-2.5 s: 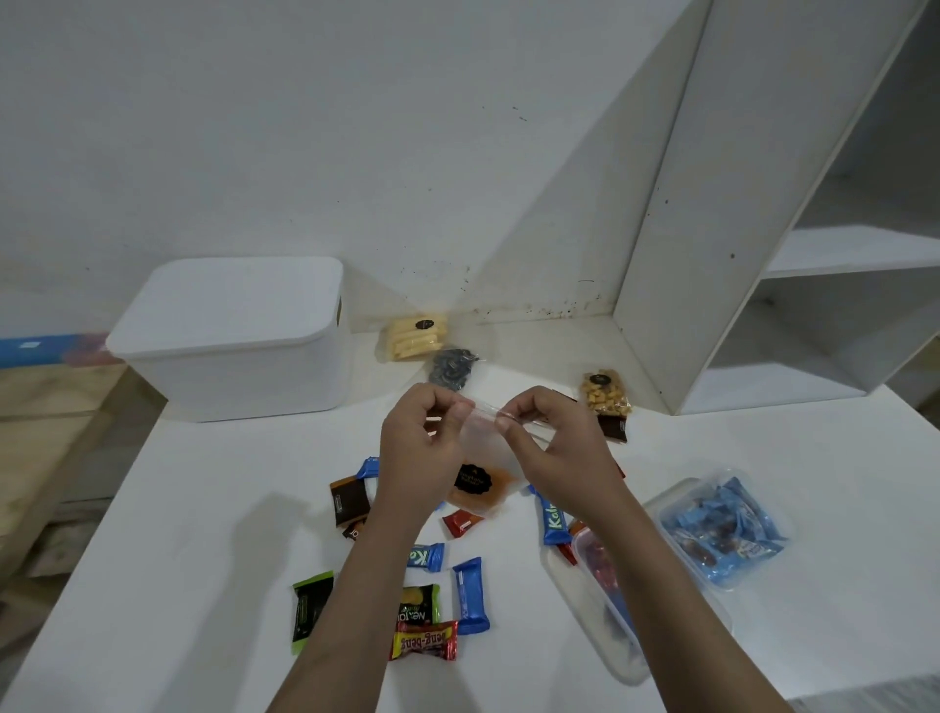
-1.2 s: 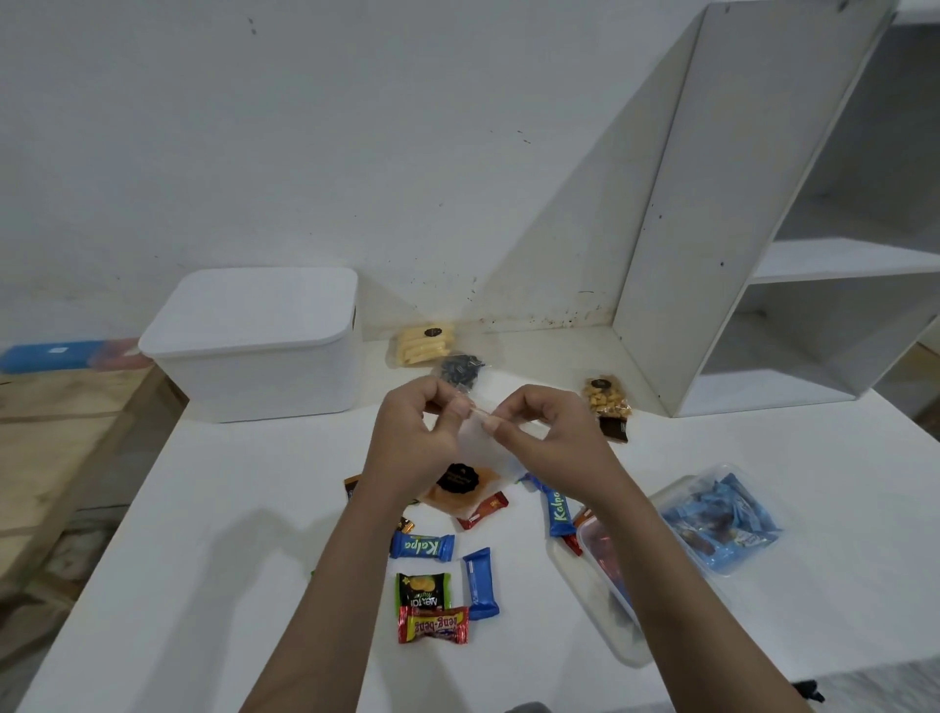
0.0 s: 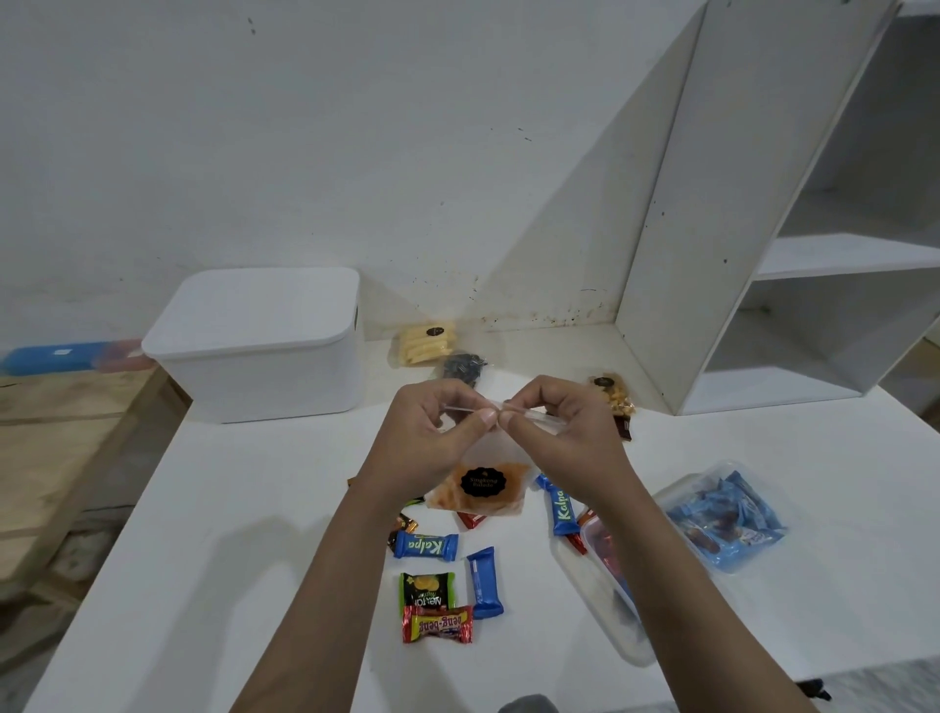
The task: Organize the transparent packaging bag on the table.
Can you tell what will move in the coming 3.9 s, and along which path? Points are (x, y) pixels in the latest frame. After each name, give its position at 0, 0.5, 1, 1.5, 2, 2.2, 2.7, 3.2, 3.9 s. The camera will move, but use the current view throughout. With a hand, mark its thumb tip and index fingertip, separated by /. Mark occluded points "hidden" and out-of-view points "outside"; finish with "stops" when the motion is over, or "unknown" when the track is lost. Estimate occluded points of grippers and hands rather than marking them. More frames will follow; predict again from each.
clear bag of orange snacks: (483, 472) (464, 463) (468, 485) (455, 490) (435, 480) (436, 479) (430, 472) (450, 482) (483, 506)
left hand: (496, 412)/(503, 416) (463, 403)/(469, 405) (478, 416)/(478, 423) (466, 417)/(465, 431) (451, 418)/(452, 428) (452, 415)/(451, 428) (447, 412)/(446, 423) (458, 421)/(458, 429) (481, 432)/(480, 428)
right hand: (502, 412)/(506, 421) (502, 407)/(500, 407) (491, 414)/(490, 417) (481, 417)/(473, 416) (477, 413)/(477, 416) (476, 407)/(472, 413) (477, 405)/(477, 417) (496, 404)/(487, 414) (500, 412)/(496, 421)

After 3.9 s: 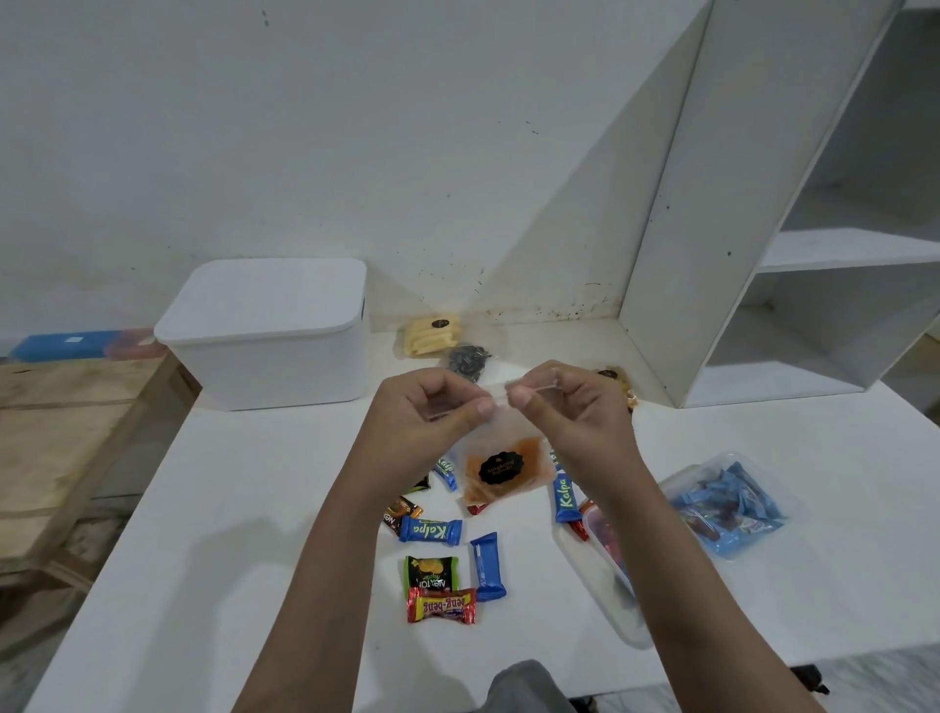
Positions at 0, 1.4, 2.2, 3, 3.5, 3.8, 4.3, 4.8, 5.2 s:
clear bag of orange snacks: (502, 456) (497, 481) (536, 447) (555, 417) (545, 425) stops
clear bag of dark cookies: (464, 363) (464, 363) (464, 363) (464, 363) (471, 363) (467, 364) (491, 344) (474, 331) (408, 361)
left hand: (493, 407)/(491, 403) (499, 415)/(499, 433) (511, 444)/(495, 398) (551, 401)/(540, 401) (437, 388)/(405, 388) (434, 382)/(423, 377) (458, 309)/(462, 308) (454, 281)/(460, 282) (412, 295)/(416, 293)
right hand: (511, 389)/(507, 398) (503, 442)/(492, 438) (556, 404)/(538, 403) (575, 394)/(578, 392) (491, 371)/(489, 373) (487, 368)/(484, 355) (505, 325)/(503, 340) (502, 296)/(513, 268) (443, 296)/(448, 278)

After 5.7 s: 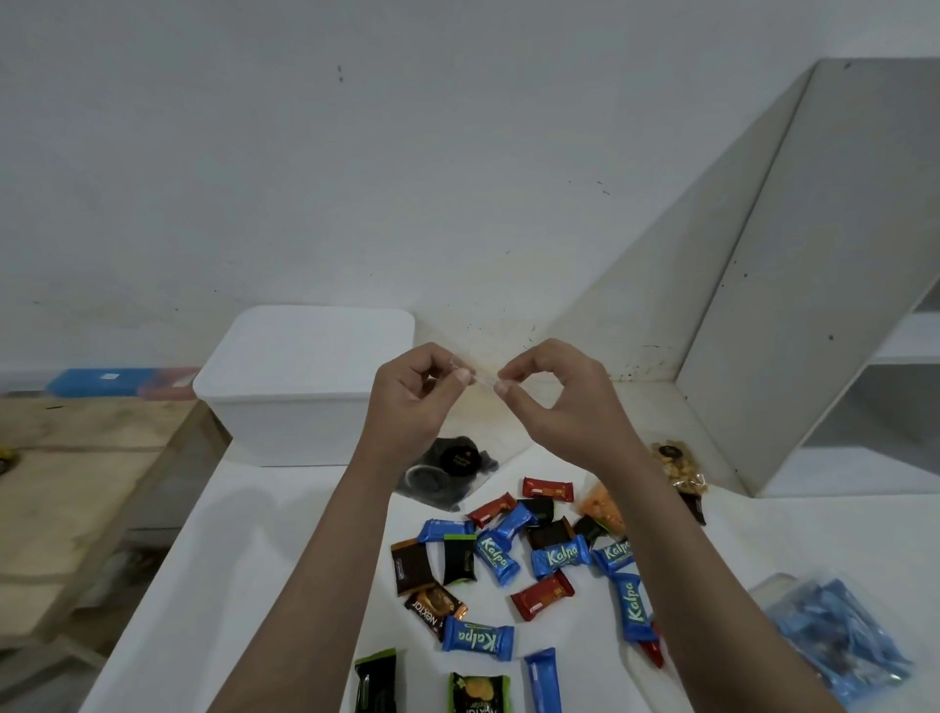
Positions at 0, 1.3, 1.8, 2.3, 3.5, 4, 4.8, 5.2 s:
clear bag of dark cookies: (455, 453) (462, 466) (452, 459) (466, 472) (476, 492) (477, 489) (481, 495) (472, 492)
left hand: (464, 370)/(471, 378) (472, 380)/(476, 383) (445, 377)/(459, 380) (477, 401)/(477, 399) (465, 420)/(455, 421) (479, 423)/(478, 430) (491, 424)/(489, 428) (478, 409)/(478, 415)
right hand: (495, 382)/(500, 378) (490, 389)/(487, 391) (487, 392)/(497, 394) (489, 399)/(492, 405) (491, 418)/(494, 425) (489, 422)/(488, 424) (498, 425)/(502, 429) (498, 416)/(499, 420)

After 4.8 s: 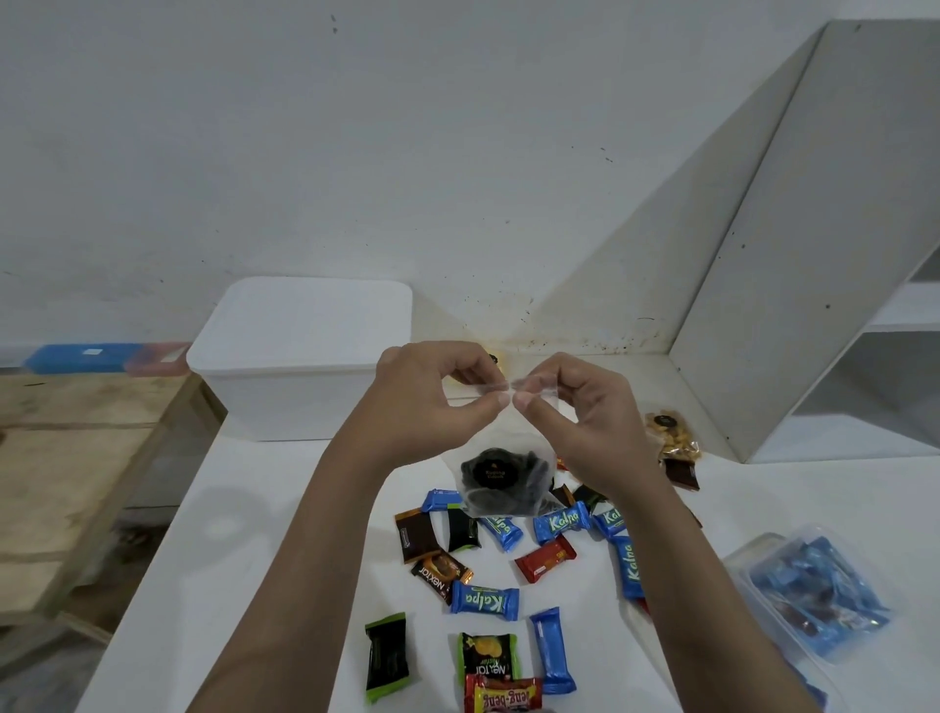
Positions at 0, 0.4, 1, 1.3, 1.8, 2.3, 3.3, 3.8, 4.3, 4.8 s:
clear bag of dark cookies: (498, 463) (489, 460) (496, 462) (484, 457) (492, 484) (503, 478) (554, 475) (588, 485) (573, 427) (571, 415)
left hand: (514, 391)/(511, 395) (500, 376)/(500, 382) (501, 390)/(491, 391) (461, 408)/(461, 395) (478, 389)/(450, 352) (523, 408)/(521, 414) (510, 498)/(513, 458) (567, 496)/(561, 482) (567, 416)/(566, 411) (549, 377)/(536, 365)
right hand: (517, 393)/(521, 397) (517, 384)/(518, 388) (522, 391)/(532, 399) (532, 409)/(533, 398) (521, 420)/(517, 433) (517, 436)/(523, 442) (585, 422)/(571, 429) (659, 431)/(640, 429) (609, 412)/(620, 411) (590, 377)/(594, 374)

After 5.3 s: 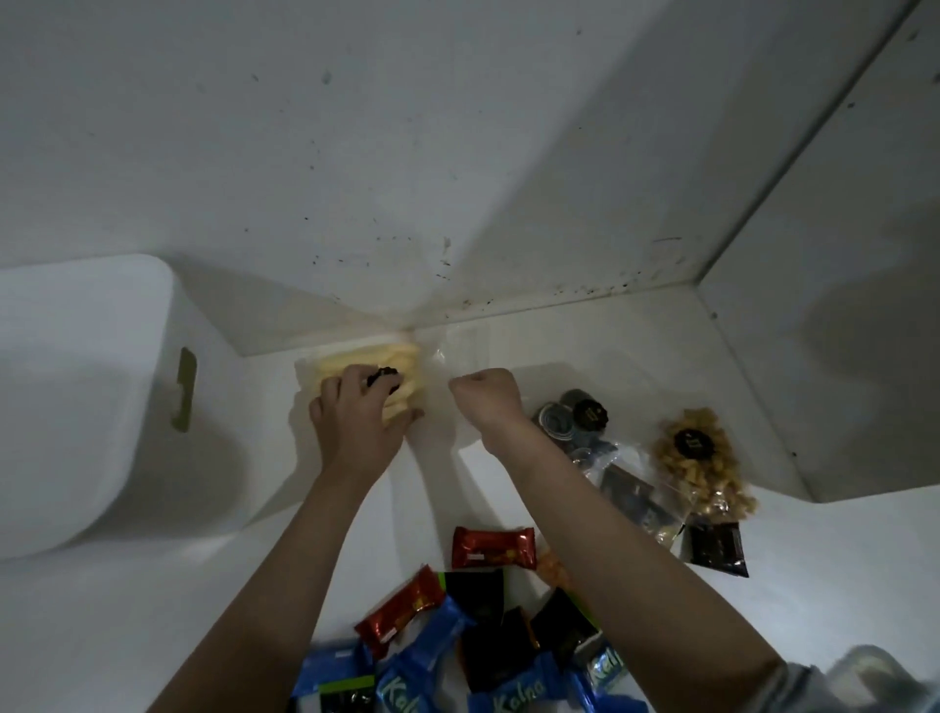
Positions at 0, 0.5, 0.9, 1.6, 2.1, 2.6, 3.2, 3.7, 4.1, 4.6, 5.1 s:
clear bag of yellow wafer sticks: (379, 382) (405, 500) (482, 702) outside outside hidden outside outside outside hidden hidden
left hand: (417, 418)/(394, 386) (442, 546)/(418, 528) outside/(267, 585) unknown
right hand: (458, 393)/(474, 393) (458, 475)/(469, 457) outside unknown

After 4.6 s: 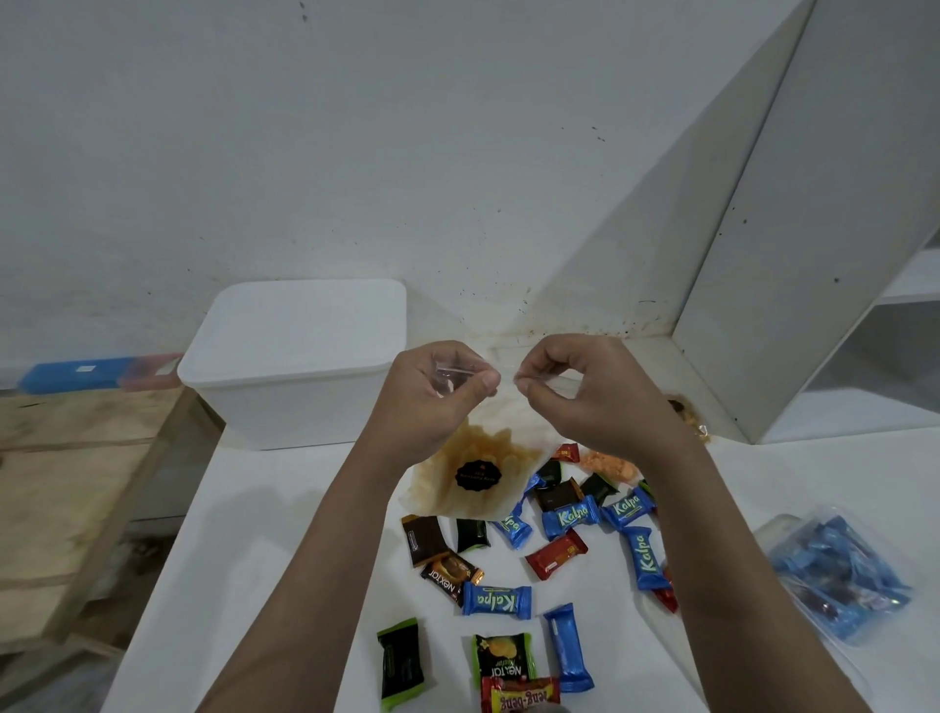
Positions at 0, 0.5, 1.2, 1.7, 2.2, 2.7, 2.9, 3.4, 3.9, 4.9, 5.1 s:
clear bag of yellow wafer sticks: (482, 463) (494, 462) (490, 459) (486, 467) (488, 466) (520, 470) (524, 470) (514, 472) (512, 461) (522, 471) (523, 462)
left hand: (507, 369)/(507, 373) (505, 371)/(507, 377) (516, 367)/(512, 371) (507, 379)/(506, 384) (505, 384)/(506, 387) (524, 400)/(520, 389) (533, 393)/(528, 393) (514, 390)/(516, 396) (501, 384)/(496, 392) (516, 381)/(512, 391) (512, 380)/(506, 391)
right hand: (520, 379)/(518, 384) (521, 377)/(520, 379) (523, 375)/(525, 381) (517, 383)/(519, 387) (516, 384)/(522, 387) (534, 389)/(538, 398) (532, 392)/(533, 402) (519, 390)/(516, 397) (536, 383)/(539, 388) (526, 383)/(527, 391) (532, 380)/(540, 387)

